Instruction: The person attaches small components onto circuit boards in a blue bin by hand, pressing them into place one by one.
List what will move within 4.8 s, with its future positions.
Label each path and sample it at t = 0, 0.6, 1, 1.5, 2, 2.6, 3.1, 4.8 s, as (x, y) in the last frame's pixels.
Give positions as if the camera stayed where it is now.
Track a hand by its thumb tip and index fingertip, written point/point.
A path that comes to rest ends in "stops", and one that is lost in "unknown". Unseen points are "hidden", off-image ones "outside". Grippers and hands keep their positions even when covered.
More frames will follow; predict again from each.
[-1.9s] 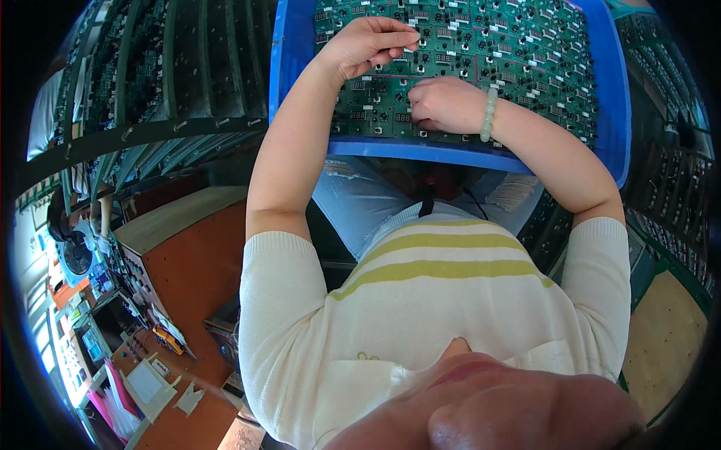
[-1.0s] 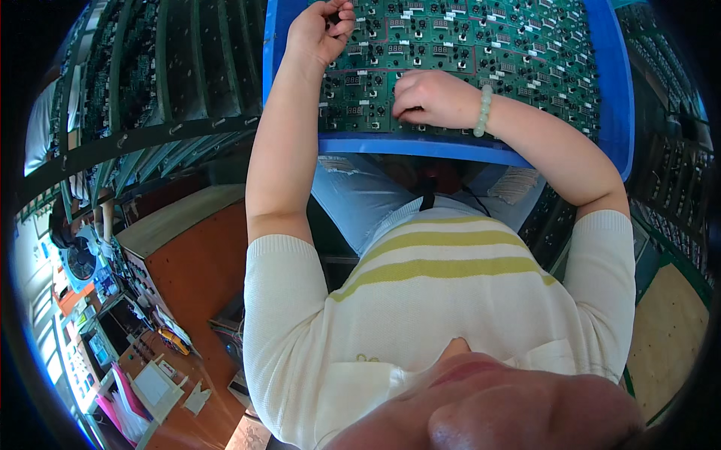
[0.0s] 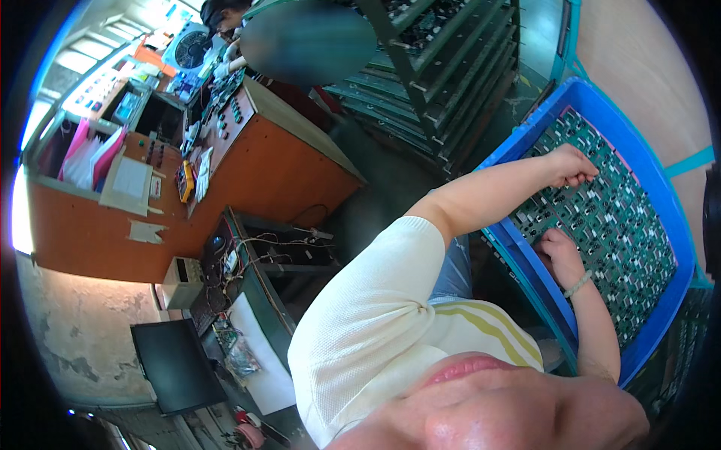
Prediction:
left hand: (596, 172)/(592, 176) (600, 173)/(595, 177) (600, 176)/(596, 179) (604, 180)/(595, 186) (604, 209)/(595, 210) (598, 190)/(597, 197) (588, 182)/(589, 191) (588, 161)/(589, 164)
right hand: (543, 256)/(541, 251) (549, 251)/(546, 248) (549, 251)/(548, 248) (562, 238)/(561, 237) (604, 215)/(606, 204) (572, 272)/(572, 264) (570, 270)/(570, 268) (573, 280)/(576, 277)

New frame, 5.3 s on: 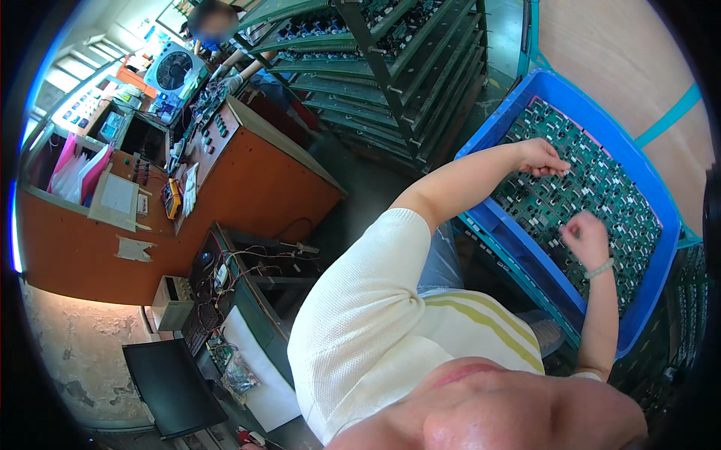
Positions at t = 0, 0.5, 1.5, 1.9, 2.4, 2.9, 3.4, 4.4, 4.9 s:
left hand: (568, 168)/(561, 175) (590, 192)/(582, 199) (579, 197)/(577, 198) (578, 204)/(575, 203) (577, 206)/(577, 205) (580, 210)/(572, 207) (567, 216)/(564, 212) (529, 247)/(534, 249) (527, 254)/(531, 256)
right hand: (567, 236)/(572, 232) (589, 205)/(594, 200) (554, 252)/(555, 247) (551, 257)/(551, 253) (550, 255)/(549, 252) (550, 258)/(549, 254) stops

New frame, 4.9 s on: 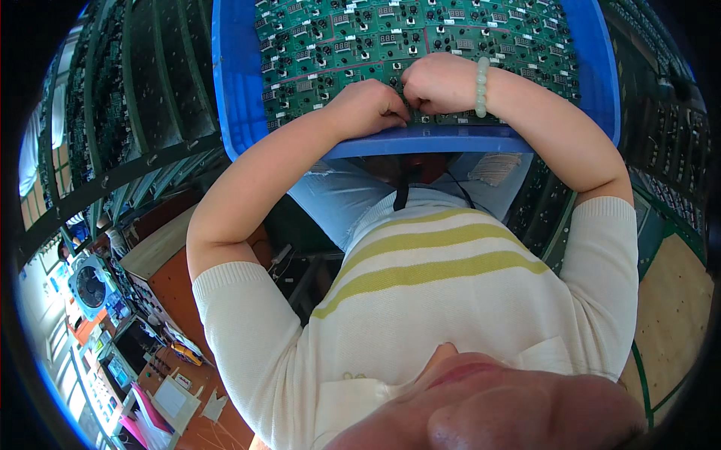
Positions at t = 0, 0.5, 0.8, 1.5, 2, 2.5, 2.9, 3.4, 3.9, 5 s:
handful of small black components: hidden hidden hidden (375, 45) (369, 34) (405, 44) hidden hidden hidden hidden
left hand: (399, 126)/(406, 121) (397, 127)/(403, 122) (393, 102)/(404, 100) (397, 20)/(410, 9) (390, 11)/(400, 13) (433, 55)/(435, 51) (432, 58)/(436, 53) (470, 92)/(468, 80) (460, 100)/(464, 94) (471, 90)/(470, 87)
right hand: (431, 106)/(429, 104) (434, 105)/(428, 102) (431, 104)/(426, 102) (404, 31)/(390, 26) (449, 76)/(438, 72) (479, 97)/(471, 94) (482, 89)/(482, 89) (481, 85)/(467, 76) (486, 82)/(481, 74) (490, 86)/(485, 75)

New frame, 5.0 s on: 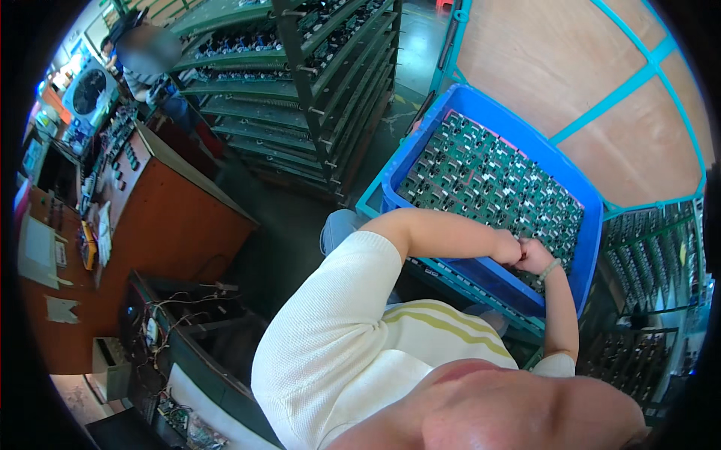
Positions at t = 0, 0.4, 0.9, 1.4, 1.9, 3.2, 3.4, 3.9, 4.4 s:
handful of small black components: hidden hidden hidden (507, 226) hidden hidden (509, 247) (510, 243) hidden
left hand: (505, 265)/(504, 264) (525, 254)/(521, 257) (531, 231)/(527, 238) (522, 222)/(517, 234) (522, 247)/(517, 253) (526, 252)/(523, 258) (515, 263)/(516, 264) (515, 262)/(517, 261) (491, 274)/(496, 273)
right hand: (516, 268)/(517, 261) (525, 262)/(525, 257) (523, 240)/(522, 239) (524, 257)/(525, 251) (521, 284)/(522, 280) (537, 266)/(539, 260) (531, 281)/(529, 275) (528, 283)/(527, 280) (526, 283)/(524, 282)

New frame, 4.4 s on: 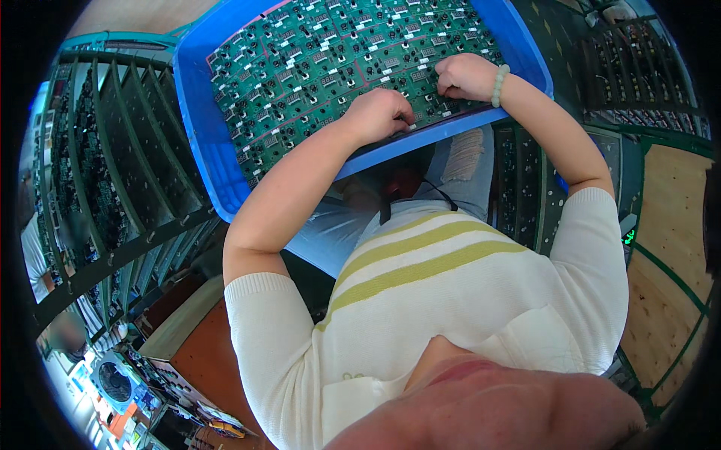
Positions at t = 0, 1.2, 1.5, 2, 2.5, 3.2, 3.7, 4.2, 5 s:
left hand: (406, 129)/(411, 122) (414, 112)/(415, 106) (411, 111)/(411, 107) (392, 72)/(396, 70) (449, 57)/(452, 56) (432, 40)/(441, 48) (449, 89)/(449, 93) (440, 109)/(442, 106) (435, 113)/(436, 109)
right hand: (454, 94)/(450, 94) (461, 86)/(453, 82) (458, 89)/(451, 83) (656, 368)/(581, 424) (648, 340)/(618, 361) (453, 49)/(447, 40) (479, 85)/(475, 80) stops

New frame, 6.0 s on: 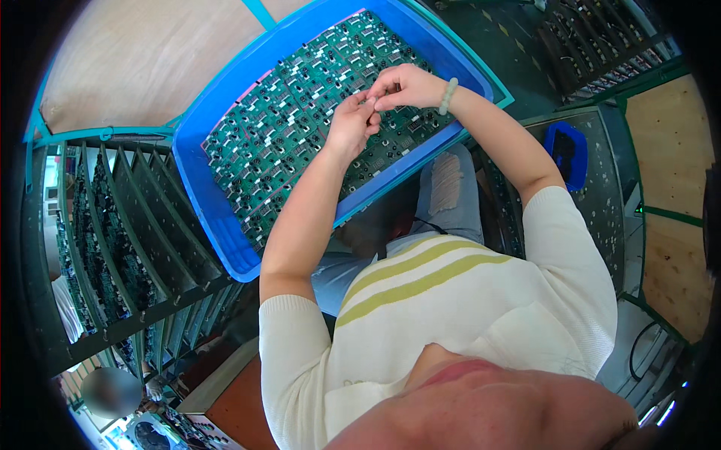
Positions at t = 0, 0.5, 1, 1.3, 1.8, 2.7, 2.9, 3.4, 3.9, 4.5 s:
handful of small black components: (368, 120) (355, 117) (363, 106) (372, 106) (339, 97) hidden hidden hidden hidden hidden
left hand: (375, 100)/(381, 93) (365, 96)/(365, 90) (371, 82)/(372, 84) (380, 83)/(383, 88) (335, 72)/(340, 81) (299, 79)/(306, 82) (304, 80)/(306, 79) (317, 82)/(313, 80) (331, 82)/(328, 79) (320, 83)/(310, 85)
right hand: (381, 104)/(376, 100) (417, 97)/(409, 91) (417, 102)/(414, 99) (415, 100)/(416, 97) (345, 83)/(345, 79) (337, 72)/(338, 72) (338, 71)/(337, 71) (337, 74)/(333, 74) (354, 22)/(347, 17) (530, 62)/(529, 54)

